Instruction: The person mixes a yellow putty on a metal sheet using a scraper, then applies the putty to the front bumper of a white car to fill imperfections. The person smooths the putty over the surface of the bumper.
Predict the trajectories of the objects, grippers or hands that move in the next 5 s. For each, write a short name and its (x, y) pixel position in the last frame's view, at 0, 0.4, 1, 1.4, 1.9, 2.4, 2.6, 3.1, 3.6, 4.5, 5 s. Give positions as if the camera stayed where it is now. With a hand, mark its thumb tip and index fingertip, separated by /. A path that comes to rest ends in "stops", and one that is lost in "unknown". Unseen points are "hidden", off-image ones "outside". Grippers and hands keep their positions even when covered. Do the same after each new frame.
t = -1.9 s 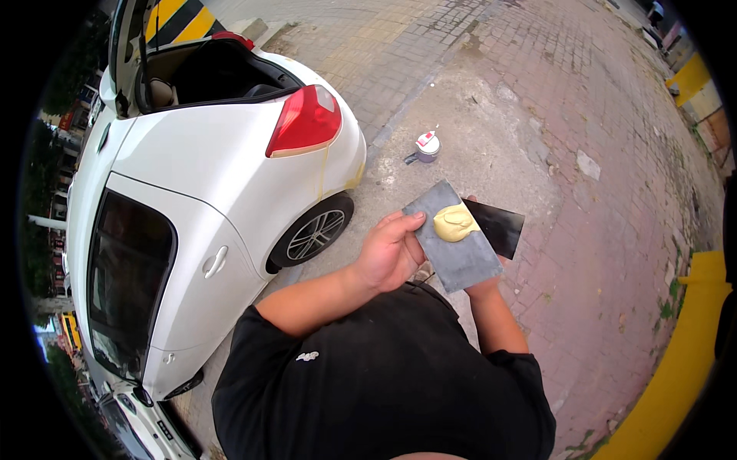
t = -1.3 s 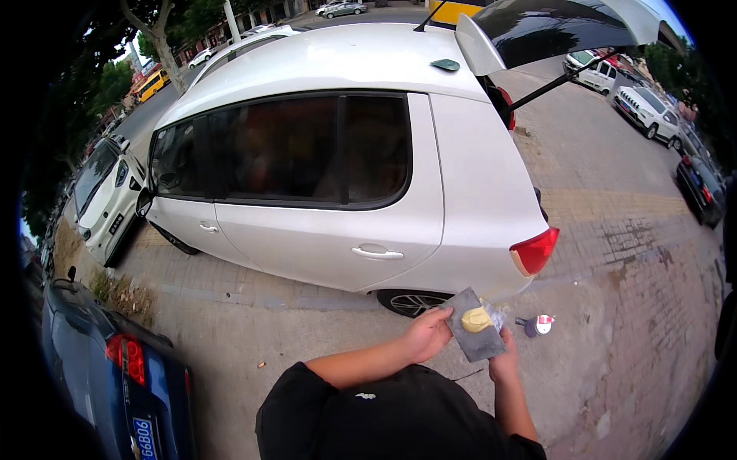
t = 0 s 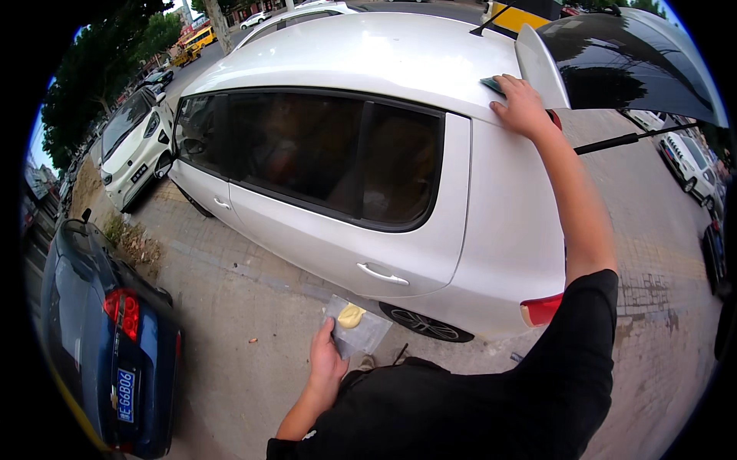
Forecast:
metal sheets with yellow putty: (356, 325) (336, 325) (243, 361) (213, 347) (149, 304) (126, 248) (123, 228) (108, 212) (108, 194) (124, 161) (138, 132)
teal plastic scraper: (494, 84) (393, 171) (255, 309) (214, 301) (156, 251) (146, 219) (142, 211) (109, 199) (105, 186) (123, 160) (139, 149)
left hand: (330, 318)/(342, 309) (305, 330)/(317, 322) (226, 369)/(232, 362) (200, 354)/(205, 348) (140, 313)/(144, 309) (121, 254)/(124, 250) (117, 234)/(120, 231) (104, 215)/(107, 214) (106, 197)/(108, 196) (123, 162)/(123, 164) (134, 132)/(138, 131)

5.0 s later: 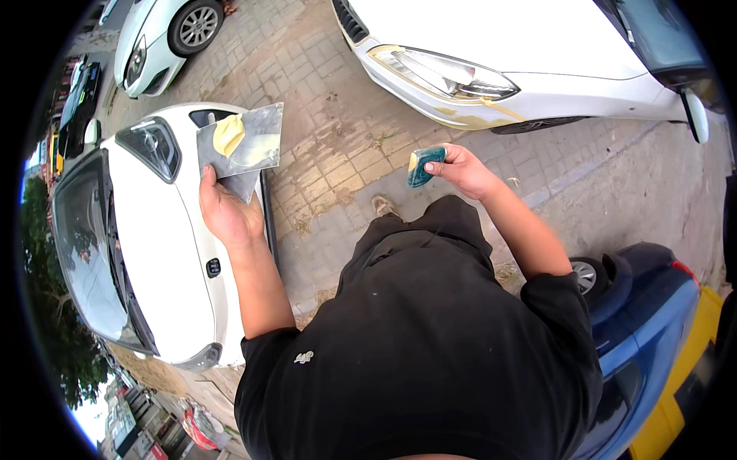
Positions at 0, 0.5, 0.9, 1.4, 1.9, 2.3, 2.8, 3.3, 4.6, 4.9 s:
metal sheets with yellow putty: (240, 140) (438, 78) (509, 54) (521, 91) (541, 117) (550, 126) (552, 121) (551, 117) (549, 124) (546, 122)
teal plastic scraper: (425, 166) (479, 183) (464, 169) (444, 144) (464, 139) (469, 132) (468, 131) (471, 137) (484, 125) (492, 125)
left hand: (209, 170)/(221, 145) (416, 40)/(442, 42) (518, 23)/(530, 41) (542, 76)/(541, 93) (560, 112)/(556, 125) (561, 124)/(554, 129) (563, 119)/(557, 123) (566, 113)/(557, 122) (566, 120)/(555, 127) (564, 115)/(559, 127)
right hand: (427, 170)/(417, 164) (482, 180)/(481, 174) (473, 170)/(469, 168) (451, 146)/(446, 145) (469, 141)/(467, 140) (472, 133)/(469, 132) (469, 129)/(467, 130) (477, 135)/(474, 133) (484, 125)/(479, 125) (494, 125)/(489, 125)

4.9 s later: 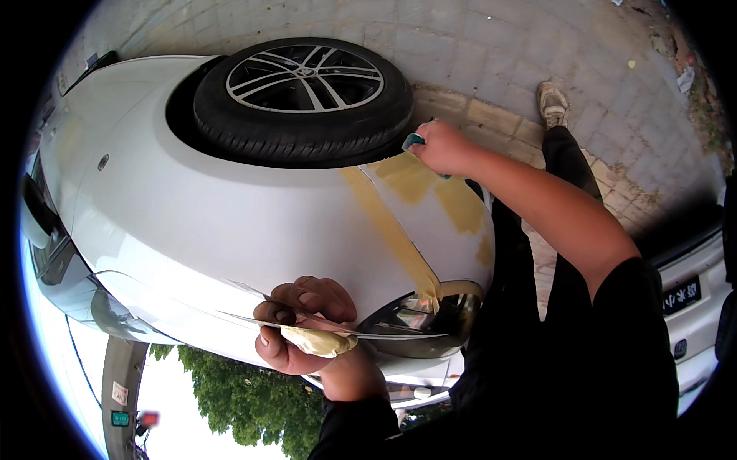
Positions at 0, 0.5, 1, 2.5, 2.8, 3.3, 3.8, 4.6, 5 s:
metal sheets with yellow putty: (326, 333) (327, 328) (312, 335) (334, 323) (305, 319) (368, 246) (382, 250) (276, 267) (270, 267)
teal plastic scraper: (416, 146) (395, 160) (477, 111) (409, 169) (479, 146) (473, 263) (416, 292) (448, 276) (484, 144)
left hand: (258, 334)/(278, 317) (256, 332)/(269, 307) (257, 343)/(278, 325) (266, 338)/(271, 308) (247, 338)/(254, 298) (315, 282)/(327, 245) (355, 286)/(354, 261) (257, 338)/(237, 285) (249, 330)/(230, 285)
right hand: (414, 147)/(422, 149) (392, 155)/(400, 159) (463, 101)/(466, 103) (405, 174)/(419, 179) (475, 136)/(474, 136) (482, 271)/(478, 249) (441, 298)/(428, 280) (468, 274)/(458, 256) (484, 141)/(484, 134)

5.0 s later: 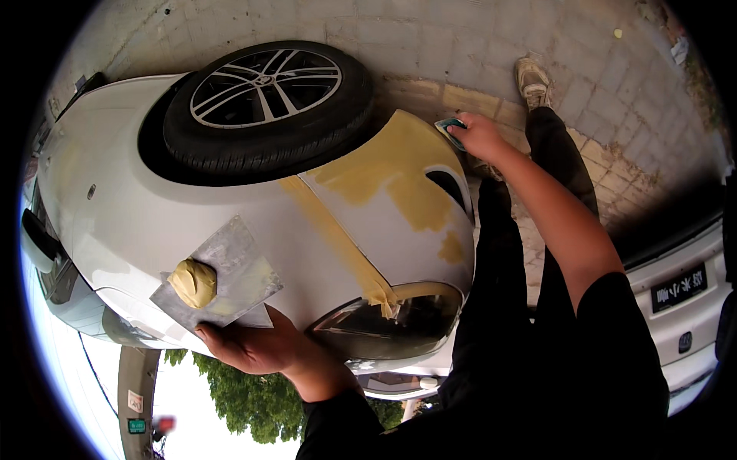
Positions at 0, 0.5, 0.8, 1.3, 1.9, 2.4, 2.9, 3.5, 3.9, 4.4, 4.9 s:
metal sheets with yellow putty: (219, 282) (221, 295) (226, 294) (233, 296) (233, 288) (236, 283) (236, 282) (237, 274) (236, 270) (268, 260) (268, 270)
teal plastic scraper: (451, 132) (425, 125) (429, 149) (419, 131) (435, 119) (446, 153) (431, 154) (431, 171) (421, 149) (428, 166) (324, 287)
left hand: (202, 337)/(188, 299) (201, 342)/(180, 310) (205, 344)/(184, 314) (225, 340)/(193, 318) (225, 339)/(199, 311) (213, 344)/(194, 314) (217, 349)/(196, 319) (218, 341)/(202, 310) (211, 336)/(195, 300) (230, 306)/(227, 271) (255, 307)/(259, 282)
right hand: (450, 129)/(452, 122) (423, 129)/(425, 125) (427, 149)/(426, 143) (416, 134)/(419, 132) (434, 120)/(437, 118) (442, 153)/(443, 146) (427, 155)/(427, 148) (429, 172)/(426, 165) (422, 153)/(421, 149) (426, 171)/(419, 152) (360, 284)/(313, 281)

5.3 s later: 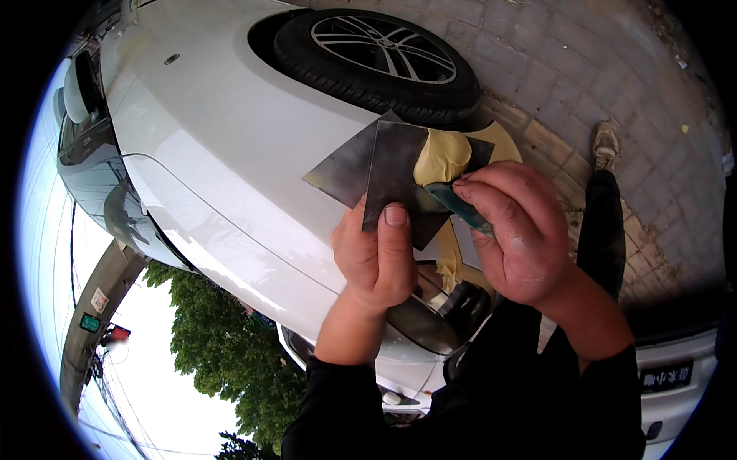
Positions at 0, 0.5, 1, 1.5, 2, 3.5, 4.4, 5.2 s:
metal sheets with yellow putty: (421, 172) (324, 158) (341, 149) (345, 150) (339, 148) (336, 149) (337, 143) (413, 165)
teal plastic scraper: (458, 204) (521, 177) (504, 183) (508, 178) (500, 225) (527, 211) (522, 224) (475, 192)
left hand: (388, 209)/(402, 198) (281, 224)/(286, 183) (291, 213)/(289, 174) (296, 213)/(292, 174) (277, 210)/(283, 173) (278, 212)/(280, 177) (274, 202)/(286, 169) (377, 207)/(386, 176)
right hand: (483, 215)/(469, 186) (524, 190)/(518, 172) (507, 191)/(500, 178) (513, 188)/(505, 176) (512, 231)/(501, 221) (527, 214)/(520, 204) (523, 226)/(519, 217) (492, 202)/(484, 179)

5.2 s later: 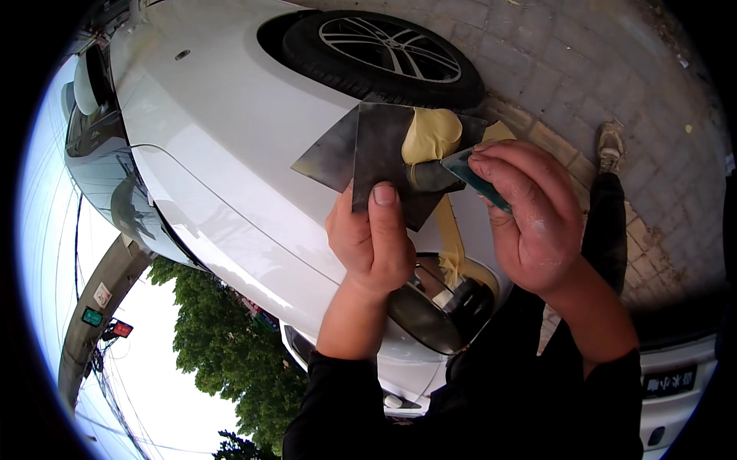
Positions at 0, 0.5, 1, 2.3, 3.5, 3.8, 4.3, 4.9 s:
metal sheets with yellow putty: (415, 152) (406, 156) (396, 161) (368, 143) (359, 138) stops
teal plastic scraper: (474, 177) (469, 183) (484, 217) (525, 215) (529, 213) (526, 200) (525, 197) (528, 211)
right hand: (492, 188)/(483, 163) (486, 195)/(478, 164) (506, 224)/(493, 205) (525, 220)/(524, 208) (529, 217)/(525, 207) (529, 205)/(526, 195) (532, 203)/(529, 194) (532, 214)/(529, 205)

